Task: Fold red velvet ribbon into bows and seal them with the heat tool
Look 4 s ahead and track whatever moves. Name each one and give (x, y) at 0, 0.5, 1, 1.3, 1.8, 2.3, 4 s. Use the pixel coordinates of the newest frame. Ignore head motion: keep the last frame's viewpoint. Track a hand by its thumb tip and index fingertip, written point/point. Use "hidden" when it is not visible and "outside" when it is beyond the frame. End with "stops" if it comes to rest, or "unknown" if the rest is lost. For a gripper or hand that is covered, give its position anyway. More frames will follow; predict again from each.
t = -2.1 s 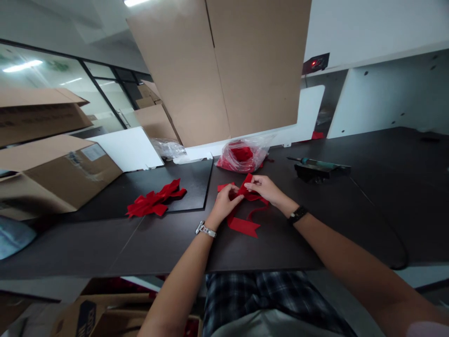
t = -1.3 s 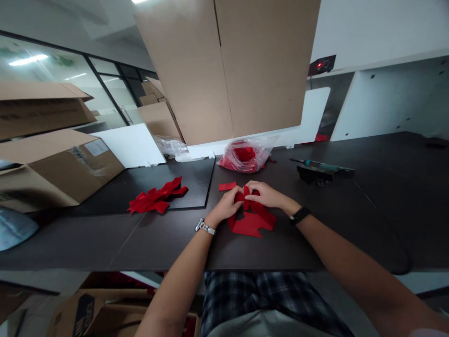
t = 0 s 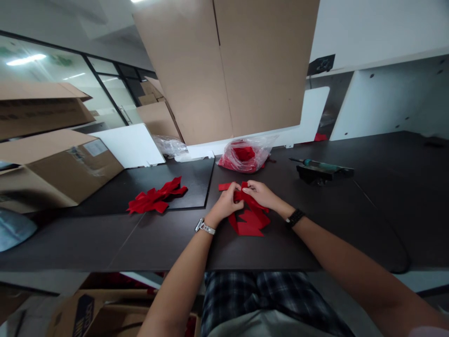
red velvet bow: (248, 209) (252, 208) (247, 206) (242, 203) (242, 204) (245, 207) (234, 192)
left hand: (242, 202)/(241, 192) (247, 199)/(250, 192) (241, 195)/(241, 191) (238, 190)/(235, 194) (240, 192)/(236, 194) (244, 200)/(242, 197) (228, 186)/(225, 189)
right hand: (242, 189)/(246, 192) (246, 189)/(247, 188) (244, 188)/(241, 188) (242, 208)/(237, 193) (240, 195)/(244, 196) (244, 198)/(249, 197) (299, 174)/(315, 171)

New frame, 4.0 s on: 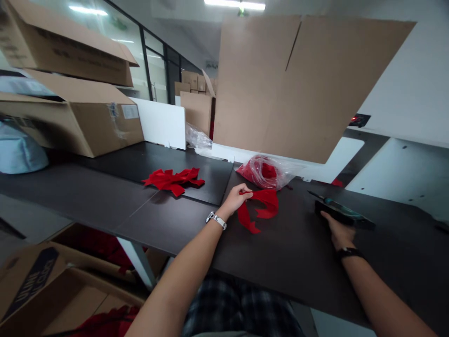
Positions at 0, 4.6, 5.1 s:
red velvet bow: (257, 202) (245, 192) (247, 193)
teal heat tool on black stand: (340, 212) (295, 217) (296, 218)
left hand: (253, 194)/(248, 195) (236, 184)/(231, 187) (239, 185)/(234, 189)
right hand: (318, 208)/(332, 211) (282, 222)/(279, 205) (281, 223)/(281, 206)

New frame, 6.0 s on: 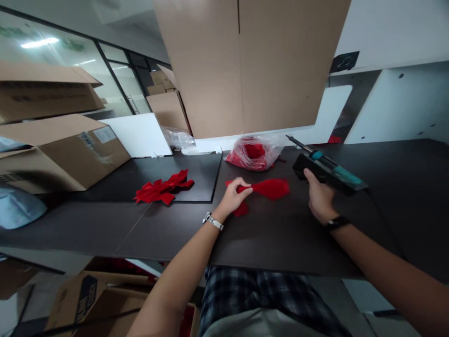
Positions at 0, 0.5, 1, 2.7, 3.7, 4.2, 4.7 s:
red velvet bow: (257, 191) (265, 202) (267, 200) hidden hidden hidden hidden
teal heat tool on black stand: (328, 172) (329, 170) (335, 169) hidden (352, 173) stops
red velvet bow with gold tie: hidden hidden hidden hidden (163, 189) (167, 182) (197, 163)
left hand: (250, 188)/(244, 188) (254, 202)/(251, 203) (255, 204)/(251, 206) outside (195, 176)/(193, 171) (161, 176)/(163, 175) (191, 158)/(191, 158)

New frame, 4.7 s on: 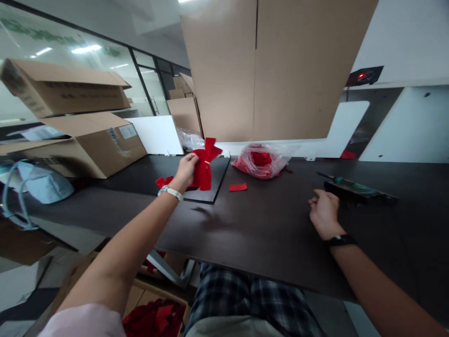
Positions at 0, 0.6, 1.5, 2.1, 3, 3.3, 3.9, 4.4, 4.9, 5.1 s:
red velvet bow with gold tie: (204, 164) (283, 184) (277, 219) (261, 219) stops
short red ribbon strip: (238, 187) (245, 184) (241, 182) (267, 189) (267, 191) (268, 191) (270, 193) (270, 195) (259, 186) (257, 184)
left hand: (199, 159)/(199, 160) (244, 181)/(247, 180) (238, 181)/(239, 185) (268, 194)/(266, 197) (273, 198)/(265, 197) (271, 196)/(264, 197) (271, 201)/(266, 200) (269, 202)/(265, 200) (261, 192)/(255, 192) (259, 189)/(253, 189)

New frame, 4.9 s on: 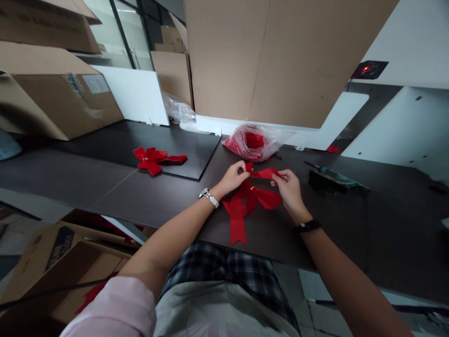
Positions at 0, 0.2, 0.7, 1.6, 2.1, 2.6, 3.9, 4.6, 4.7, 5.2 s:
short red ribbon strip: (249, 168) (247, 165) (241, 163) (224, 164) stops
short red ribbon strip: (267, 173) (266, 173) (269, 173) (258, 183) (258, 176) (264, 176) (265, 179) (259, 165) (257, 163) (290, 166)
left hand: (250, 174)/(244, 173) (248, 171)/(242, 171) (233, 163)/(230, 166) (262, 179)/(255, 178) (262, 178)/(255, 177) (266, 186)/(261, 182) (266, 186)/(258, 191) (256, 173)/(256, 178) (254, 170)/(254, 175) (218, 146)/(226, 151)
right hand: (271, 173)/(277, 175) (270, 174)/(276, 175) (271, 173)/(278, 176) (260, 180)/(266, 181) (260, 179)/(264, 179) (261, 179)/(267, 181) (270, 171)/(272, 178) (276, 168)/(273, 173) (269, 172)/(268, 172) (281, 168)/(283, 176)

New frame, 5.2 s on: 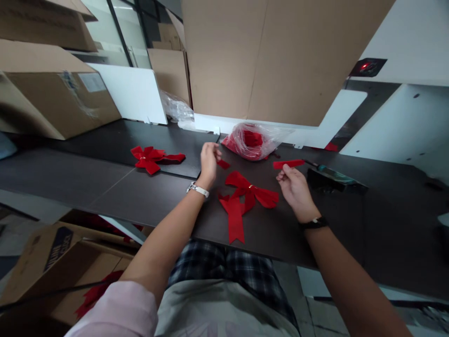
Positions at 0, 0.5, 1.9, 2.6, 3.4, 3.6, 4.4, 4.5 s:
red velvet bow with gold tie: (246, 197) (246, 191) (260, 172) stops
short red ribbon strip: (288, 164) (256, 188) (263, 168) (263, 172) (265, 171) stops
left hand: (216, 144)/(224, 149) (241, 188)/(244, 188) (257, 173)/(252, 175) (254, 172)/(250, 174) (255, 171)/(252, 172) (258, 172)/(255, 172) (256, 172)/(253, 174) (257, 170)/(254, 175)
right hand: (279, 166)/(281, 174) (252, 188)/(258, 191) (269, 169)/(273, 168) (262, 173)/(264, 176) (264, 173)/(269, 176) stops

